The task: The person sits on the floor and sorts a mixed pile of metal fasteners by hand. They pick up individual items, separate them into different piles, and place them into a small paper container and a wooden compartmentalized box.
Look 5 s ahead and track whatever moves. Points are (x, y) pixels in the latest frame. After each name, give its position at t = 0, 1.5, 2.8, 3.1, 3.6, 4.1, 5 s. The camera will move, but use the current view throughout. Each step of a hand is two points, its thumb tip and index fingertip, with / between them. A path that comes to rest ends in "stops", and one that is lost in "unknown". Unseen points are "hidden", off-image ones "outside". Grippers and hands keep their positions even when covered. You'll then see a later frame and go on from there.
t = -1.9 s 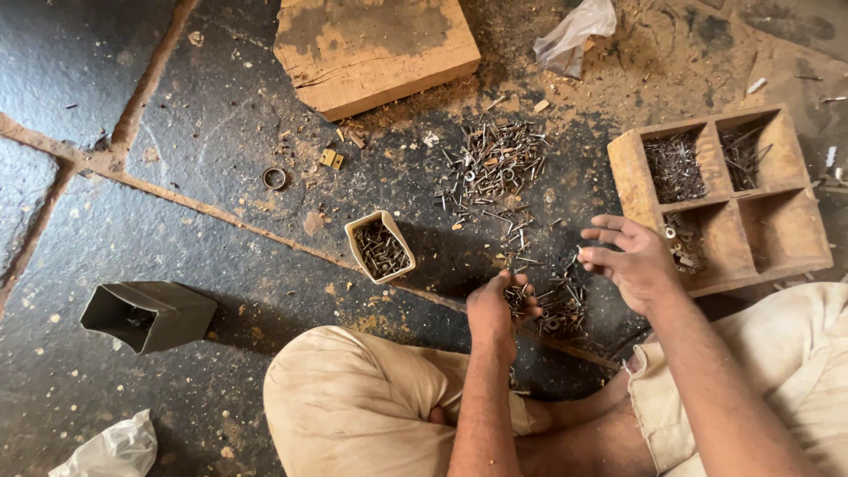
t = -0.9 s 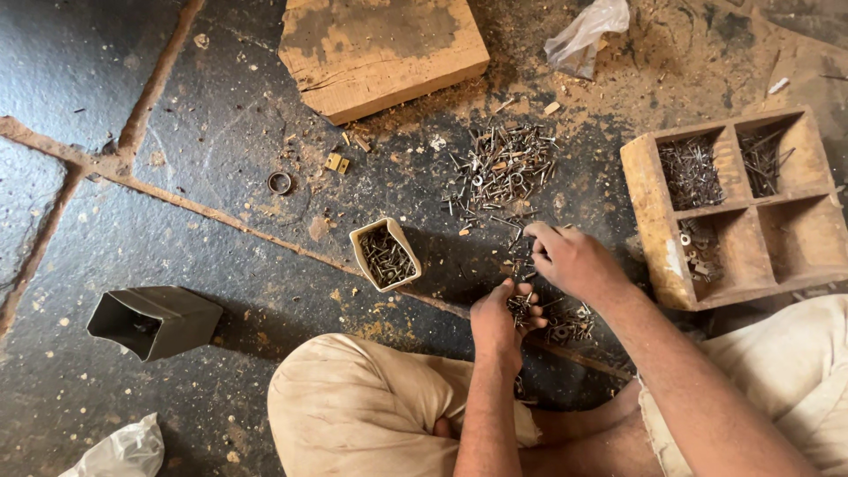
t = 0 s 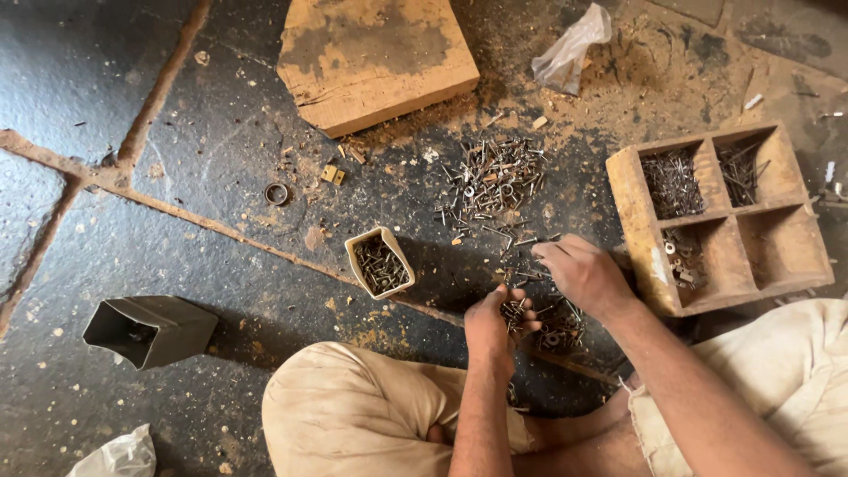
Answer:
handful of dark screws: (513, 314) (510, 311) (502, 313) (502, 313) (500, 305) (400, 259) hidden
left hand: (499, 287)/(520, 294) (494, 286)/(516, 292) (489, 288)/(511, 293) (482, 288)/(510, 290) (472, 276)/(498, 275) (384, 229)/(407, 233) (386, 242)/(376, 245)
right hand: (545, 259)/(537, 248) (527, 253)/(530, 238) (512, 256)/(513, 244) (527, 269)/(527, 250) (510, 234)/(508, 223) (582, 261)/(585, 249) (566, 286)/(570, 278)

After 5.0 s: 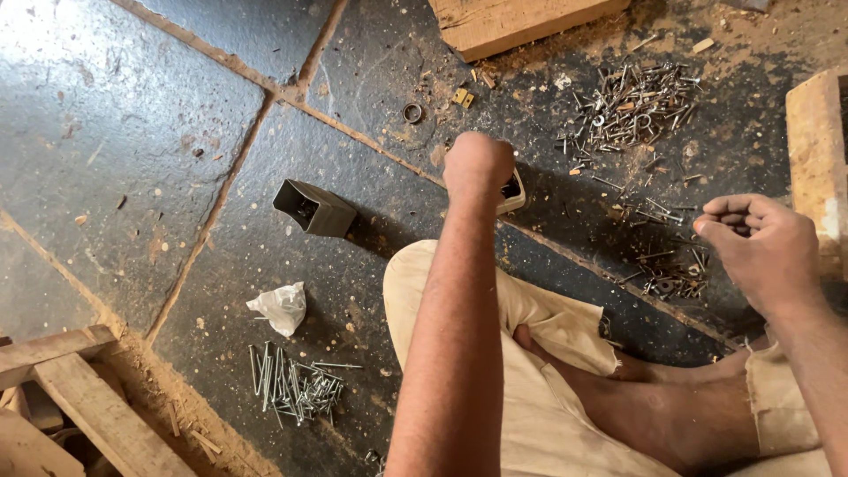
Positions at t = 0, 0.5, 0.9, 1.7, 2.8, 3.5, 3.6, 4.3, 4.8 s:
small pile of bent nails and hooks: (673, 272) (673, 272) (673, 272) (673, 272) (673, 272) (696, 261) (705, 251) (673, 283) (673, 283)
left hand: (496, 151)/(489, 157) (493, 114)/(478, 110) (558, 255)/(515, 216) (590, 228)/(559, 179) (658, 213)/(668, 167) (704, 256)/(735, 213) (717, 239)/(741, 192) (743, 176)/(737, 123) (696, 178)/(698, 124)
right hand: (700, 225)/(710, 218) (588, 195)/(602, 182) (664, 168)/(675, 162) (734, 208)/(707, 175) (702, 179)/(681, 160) (838, 75)/outside (834, 83)/outside (817, 71)/(839, 30) (813, 84)/(836, 44)

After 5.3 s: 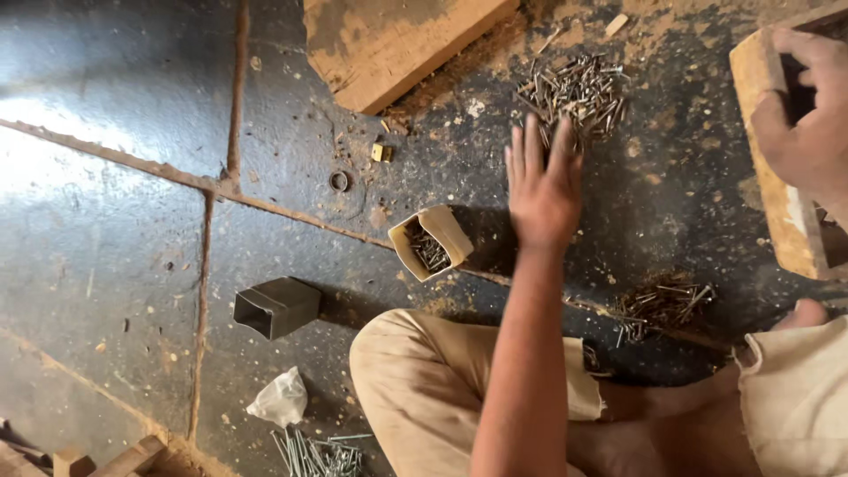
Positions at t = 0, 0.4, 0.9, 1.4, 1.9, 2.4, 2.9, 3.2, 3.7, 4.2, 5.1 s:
small batch of mixed fasteners: (550, 136) (600, 180) (579, 194) (569, 233) stops
left hand: (580, 151)/(567, 115) (661, 213)/(640, 169) (636, 215)/(588, 162) (479, 249)/(391, 224) (514, 281)/(486, 244) (505, 291)/(502, 275) (528, 293)/(534, 282) (518, 291)/(530, 274) (503, 282)/(516, 284) (496, 276)/(499, 279) (494, 256)/(498, 251)
right hand: (766, 95)/(783, 51) (799, 81)/(801, 50) (793, 96)/(802, 64) (825, 86)/(842, 60) (494, 201)/(478, 183) (543, 216)/(538, 209) (620, 271)/(618, 248) (611, 289)/(611, 267) (525, 272)/(522, 246) (536, 274)/(535, 251) (540, 233)/(530, 213)

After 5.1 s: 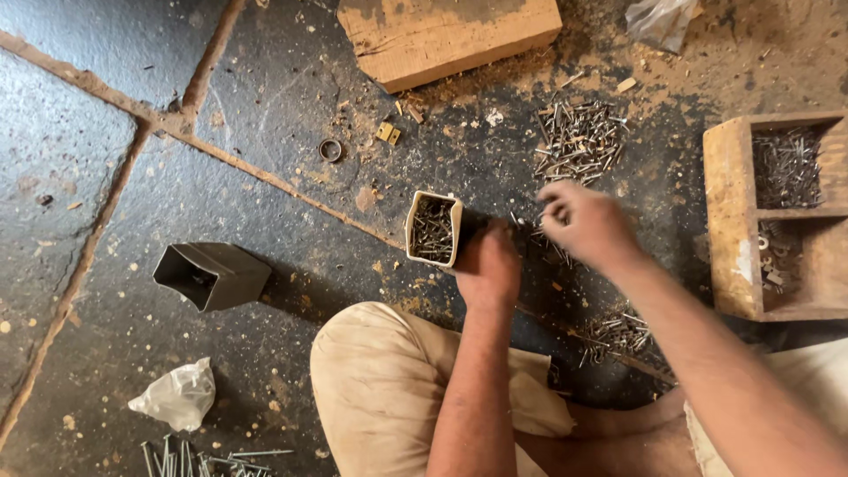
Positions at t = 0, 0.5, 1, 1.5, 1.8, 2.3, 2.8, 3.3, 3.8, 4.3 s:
left hand: (507, 230)/(508, 229) (526, 265)/(545, 276) (516, 261)/(505, 265) (493, 253)/(487, 260) (482, 249)/(497, 258) (509, 241)/(498, 250) (505, 229)/(518, 245) (526, 233)/(523, 227) (532, 235)/(533, 224) (547, 250)/(543, 236)
right hand: (547, 218)/(542, 199) (615, 278)/(614, 256) (542, 261)/(552, 238) (601, 255)/(593, 241) (557, 271)/(557, 251) (584, 238)/(585, 224) (582, 237)/(581, 224) (542, 215)/(538, 197) (579, 214)/(573, 199) (568, 234)/(564, 222)

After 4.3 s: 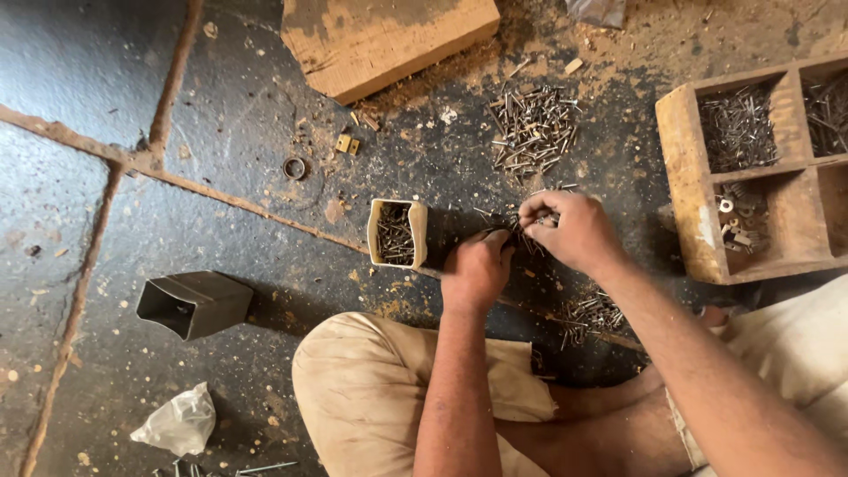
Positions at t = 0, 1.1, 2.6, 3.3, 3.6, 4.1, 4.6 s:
small handful of dark screws: hidden hidden (519, 313) (513, 301) (512, 289) (512, 285) (507, 284)
left hand: (512, 244)/(507, 230) (508, 236)/(506, 228) (480, 282)/(511, 279) (488, 275)/(517, 280) (490, 264)/(516, 265) (493, 260)/(520, 261) (484, 260)/(510, 260)
right hand: (531, 226)/(527, 214) (524, 224)/(517, 211) (559, 224)/(552, 211) (538, 246)/(536, 226) (545, 249)/(543, 226) (529, 237)/(531, 213) (518, 232)/(511, 218)

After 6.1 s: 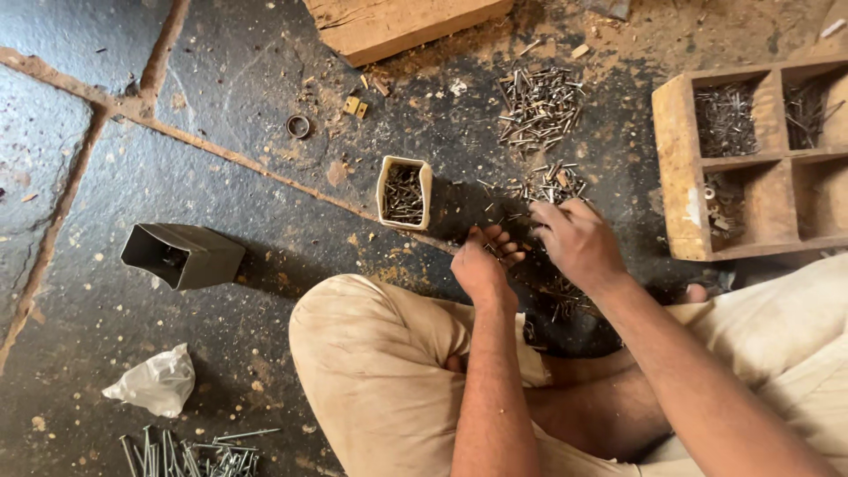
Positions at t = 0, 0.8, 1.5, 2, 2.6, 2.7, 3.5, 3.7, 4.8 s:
small handful of dark screws: (494, 249) (499, 252) (513, 252) (511, 255) (501, 256) (503, 258) (508, 257) (506, 257) (518, 262)
left hand: (472, 229)/(496, 229) (481, 228)/(506, 231) (491, 225)/(520, 227) (490, 226)/(513, 229) (476, 231)/(500, 237) (480, 231)/(504, 238) (489, 233)/(514, 238) (487, 232)/(511, 237) (506, 235)/(525, 244)
right hand: (533, 230)/(532, 208) (542, 246)/(542, 210) (533, 248)/(538, 221) (529, 254)/(523, 231) (541, 235)/(555, 210) (544, 234)/(554, 210) (557, 242)/(565, 221) (579, 237)/(586, 219) (559, 237)/(564, 216)

